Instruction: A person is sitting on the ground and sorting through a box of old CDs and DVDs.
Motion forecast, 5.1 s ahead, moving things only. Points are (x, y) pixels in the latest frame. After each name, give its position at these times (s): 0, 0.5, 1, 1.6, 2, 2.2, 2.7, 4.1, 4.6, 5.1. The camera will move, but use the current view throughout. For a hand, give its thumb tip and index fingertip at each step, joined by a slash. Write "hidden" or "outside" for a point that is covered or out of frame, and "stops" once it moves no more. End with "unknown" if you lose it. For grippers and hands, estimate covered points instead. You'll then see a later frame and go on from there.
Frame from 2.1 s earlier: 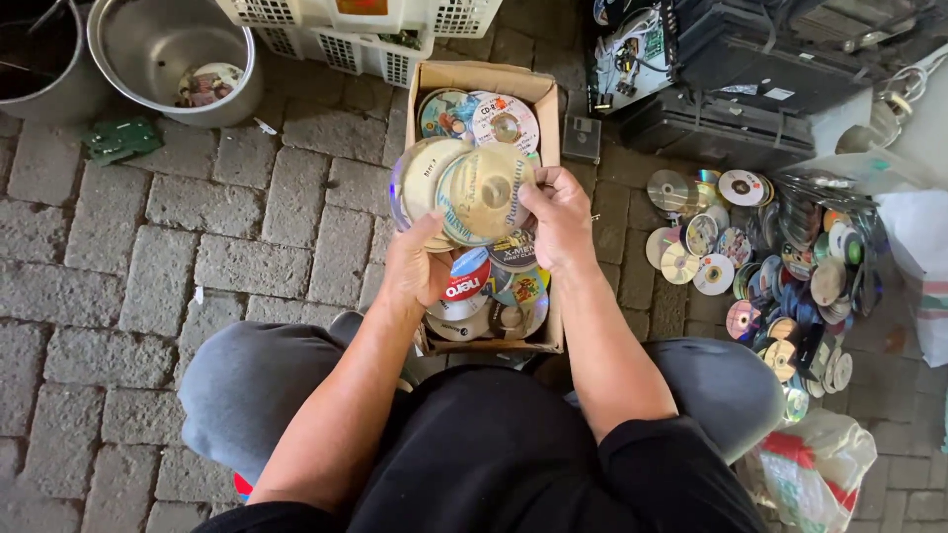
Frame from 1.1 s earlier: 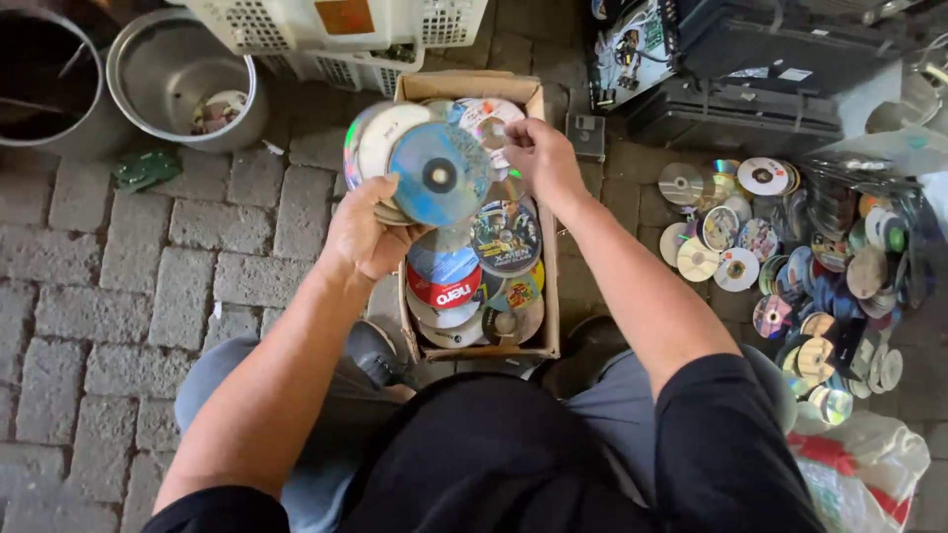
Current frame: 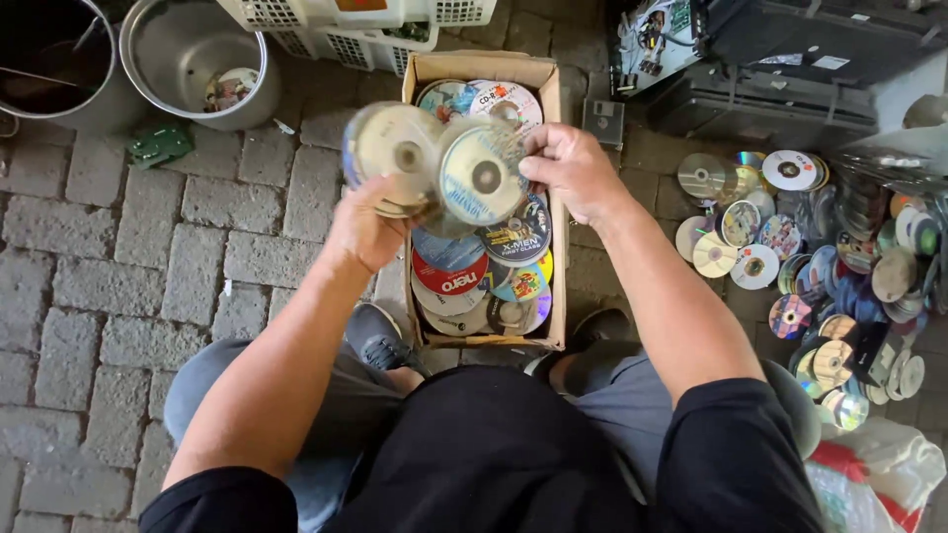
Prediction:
stack of discs: (394, 158) (420, 174) (399, 158) (415, 164) (345, 122) (361, 124) (395, 147) (417, 155) (423, 156) (427, 156)
worn blue disc: (486, 176) (508, 180) (516, 165) (510, 153) (503, 139) stops
clear shiny disc: hidden (437, 172) (433, 155) (457, 169) (486, 156) (460, 161) hidden hidden hidden hidden
disc with torn white label: (404, 155) (422, 172) (407, 156) (424, 164) (357, 122) (372, 125) (424, 158) (457, 162) stops
left hand: (389, 175)/(400, 156) (423, 196)/(419, 167) (401, 190)/(405, 162) (421, 191)/(416, 157) (312, 139)/(348, 124) (315, 135)/(362, 127) (376, 165)/(399, 151) (433, 174)/(419, 151) (441, 179)/(423, 155) (442, 178)/(426, 154)
right hand: (518, 165)/(522, 152) (550, 169)/(554, 147) (547, 151)/(545, 133) (487, 160)/(490, 149) (519, 161)/(521, 150) (492, 168)/(494, 151) (472, 162)/(470, 148) (438, 210)/(487, 105) stops

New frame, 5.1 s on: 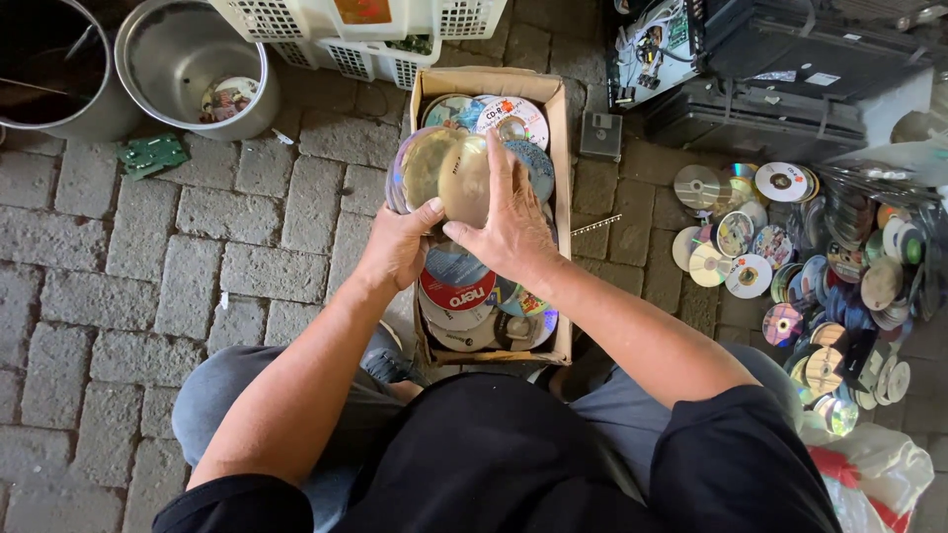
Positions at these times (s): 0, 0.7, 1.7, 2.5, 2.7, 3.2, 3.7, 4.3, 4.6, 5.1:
stack of discs: (434, 176) (415, 169) (362, 135) (400, 148) (418, 158) (403, 157) (404, 155) (352, 136) (332, 129) (338, 126)
disc with torn white label: (470, 181) (490, 165) (508, 128) hidden hidden hidden hidden hidden hidden hidden
worn white disc: hidden (458, 192) (482, 128) (476, 122) (476, 122) (476, 122) hidden hidden hidden hidden
stained yellowish translucent disc: (438, 169) (418, 163) (365, 134) (410, 145) (437, 160) (445, 164) (471, 148) (508, 138) (499, 131) (499, 131)
disc with peeling colorful print: hidden hidden hidden hidden hidden hidden (436, 156) (378, 149) (364, 138) (366, 136)
white paper label scrap: hidden hidden hidden hidden hidden hidden (423, 168) (458, 128) stops
white disc with purple underside: hidden hidden hidden hidden hidden (393, 140) (392, 139) (347, 118) (326, 109) (330, 108)
left hand: (449, 198)/(432, 173) (430, 191)/(414, 173) (358, 149)/(364, 138) (365, 155)/(397, 150) (398, 174)/(408, 168) (406, 167)/(402, 161) (406, 167)/(399, 159) (347, 146)/(344, 144) (329, 142)/(328, 134) (322, 140)/(332, 131)
right hand: (447, 228)/(492, 132) (464, 211)/(517, 109) (489, 152)/(514, 144) (486, 169)/(484, 155) (475, 180)/(483, 166) (488, 184)/(498, 179) (495, 183)/(507, 180) (522, 183)/(546, 169) (475, 198)/(473, 176) (433, 170)/(435, 130)

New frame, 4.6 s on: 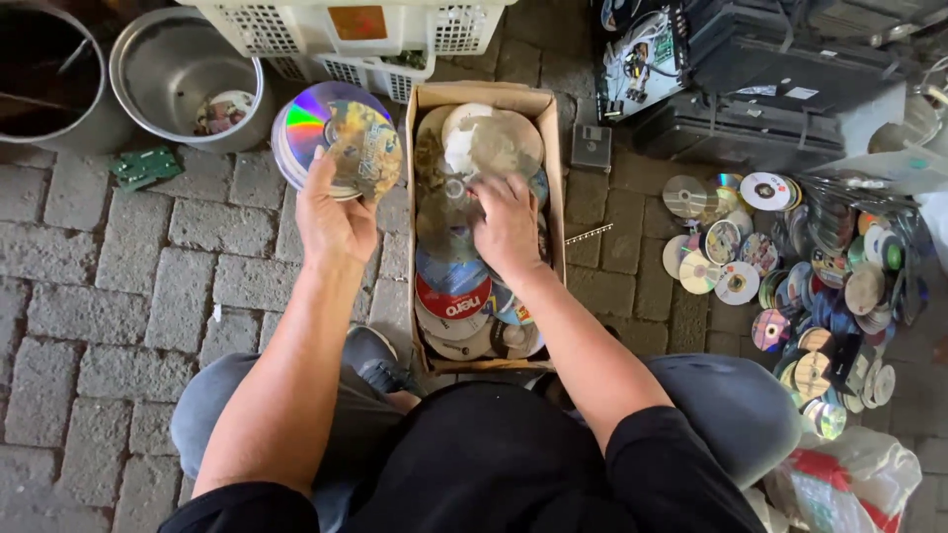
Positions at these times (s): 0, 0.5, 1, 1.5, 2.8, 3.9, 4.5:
stack of discs: (332, 141) (338, 138) (342, 143) (374, 146) (406, 161) (405, 157) (353, 137)
disc with peeling colorful print: (363, 150) (365, 148) (368, 151) (400, 162) (431, 179) (441, 187) (463, 196)
white paper label scrap: (461, 150) (461, 150) (446, 119) (459, 144) (611, 181) hidden hidden
white disc with purple underside: (326, 121) (329, 120) (333, 123) (364, 127) (411, 146) (418, 149) (367, 129)
left hand: (329, 153)/(327, 146) (322, 152)/(332, 143) (320, 153)/(337, 145) (345, 149)/(374, 145) (401, 173)/(400, 165) (412, 178)/(398, 162) (360, 153)/(344, 141)
right hand: (472, 208)/(470, 187) (430, 181)/(432, 141) (436, 176)/(441, 150) (467, 136)/(479, 124) (597, 186)/(590, 166) (507, 203)/(507, 194) (492, 207)/(501, 184)

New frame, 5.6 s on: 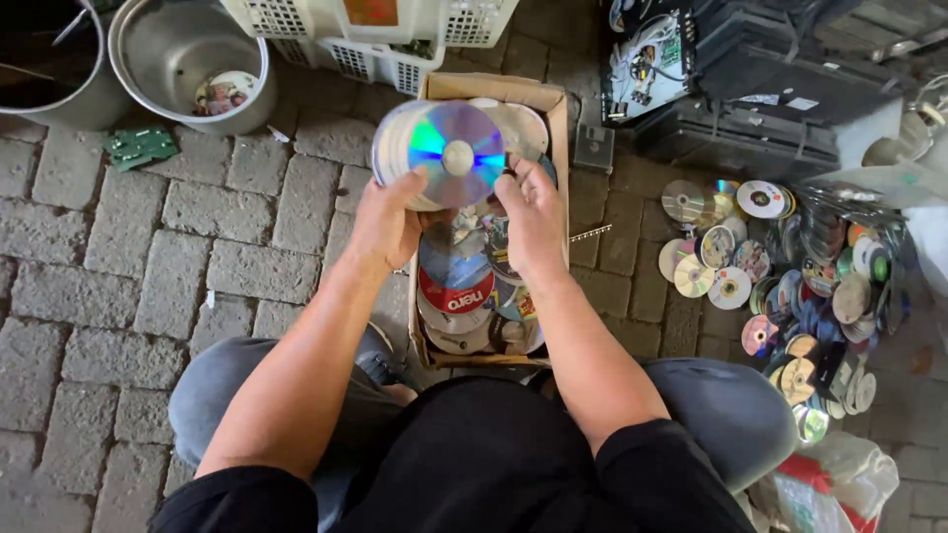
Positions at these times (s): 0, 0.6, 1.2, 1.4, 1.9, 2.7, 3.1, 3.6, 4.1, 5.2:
stack of discs: (424, 155) (433, 161) (380, 135) (393, 138) (440, 166) (423, 157) (431, 162) (418, 155) (431, 161) (413, 147)
white disc with purple underside: (458, 155) (516, 160) (495, 193) (494, 199) (499, 204) (499, 204) (499, 204) hidden hidden hidden
white disc with small handwriting: hidden (453, 160) (399, 130) (412, 135) (479, 169) (549, 210) (533, 212) (531, 214) (531, 214) hidden
white disc with small handwriting: hidden hidden hidden hidden hidden (462, 158) (469, 165) (504, 188) (462, 234) (462, 234)
cream white disc: hidden hidden hidden hidden hidden hidden hidden (426, 157) (455, 172) (533, 207)
cartoon printed disc: hidden hidden hidden hidden hidden hidden hidden hidden (412, 144) (458, 161)
left hand: (424, 173)/(422, 157) (426, 170)/(427, 162) (389, 146)/(372, 138) (379, 154)/(383, 141) (442, 179)/(434, 165) (421, 165)/(419, 155) (427, 170)/(422, 164) (418, 163)/(407, 157) (420, 172)/(421, 160) (417, 154)/(407, 150)
right hand: (497, 177)/(501, 166) (563, 173)/(559, 174) (533, 196)/(526, 186) (520, 203)/(511, 196) (515, 175)/(524, 154) (571, 192)/(566, 181) (540, 197)/(550, 178) (528, 195)/(536, 176) (502, 207)/(502, 197) (562, 199)/(562, 187)

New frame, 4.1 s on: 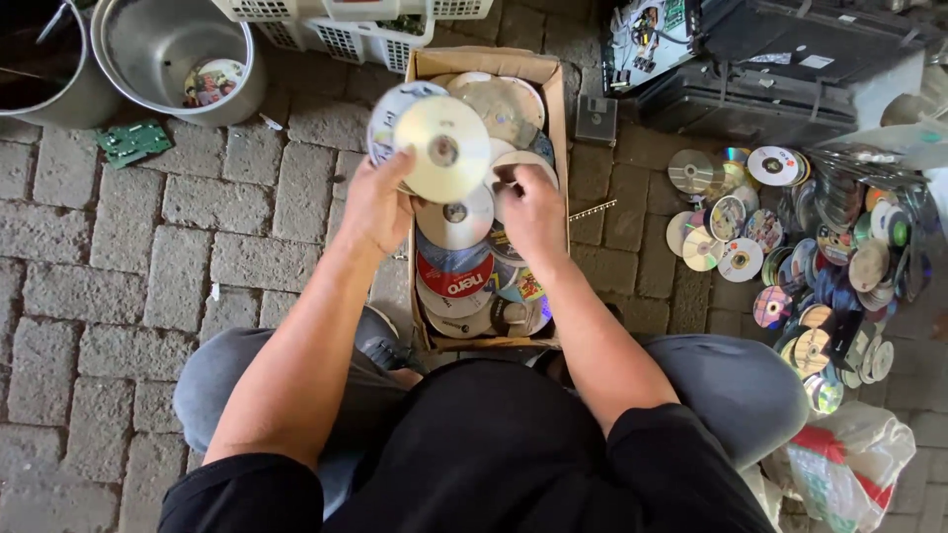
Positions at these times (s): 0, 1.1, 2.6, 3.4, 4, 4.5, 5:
stack of discs: (418, 139) (397, 126) (426, 146) (436, 155) (410, 135) (382, 117) (406, 134)
cream white disc: (443, 150) (525, 183) (499, 219) hidden hidden hidden hidden
cartoon printed disc: (391, 121) (438, 137) (477, 167) (511, 201) (502, 212) stops
white and purple game disc: hidden (383, 112) (415, 136) (453, 161) (519, 154) (468, 151) (465, 156)
yellow disc: hidden hidden hidden (409, 127) (416, 131) (398, 114) (432, 126)
left hand: (407, 152)/(409, 139) (401, 132)/(392, 129) (431, 153)/(420, 148) (413, 151)/(422, 152) (359, 128)/(406, 131) (351, 123)/(382, 118) (392, 142)/(399, 133)
right hand: (496, 185)/(495, 174) (556, 172)/(556, 160) (514, 174)/(526, 141) (538, 165)/(532, 156) (558, 161)/(560, 145) (500, 143)/(497, 129) (483, 140)/(484, 125)

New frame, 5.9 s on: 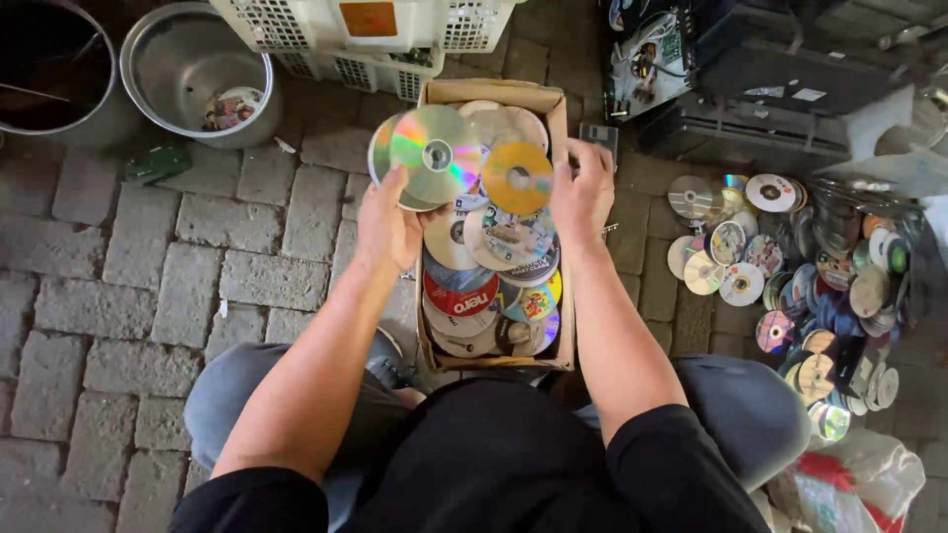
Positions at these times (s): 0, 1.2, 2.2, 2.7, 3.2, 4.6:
stack of discs: (421, 158) (420, 159) (401, 147) (419, 155) (431, 164) (423, 158)
white handwritten disc with silver underside: (436, 154) (471, 167) (463, 117) stops
white DVD with dark green underside: hidden (410, 151) (422, 150) (486, 162) (491, 163) (513, 140)
left hand: (402, 159)/(411, 165) (426, 169)/(419, 162) (382, 153)/(392, 158) (392, 160)/(414, 157) (417, 161)/(428, 164) (390, 156)/(413, 155)
right hand: (563, 166)/(564, 145) (528, 182)/(513, 178) (501, 166)/(506, 143) (518, 166)/(520, 154) (522, 178)/(523, 187) (474, 168)/(520, 113)

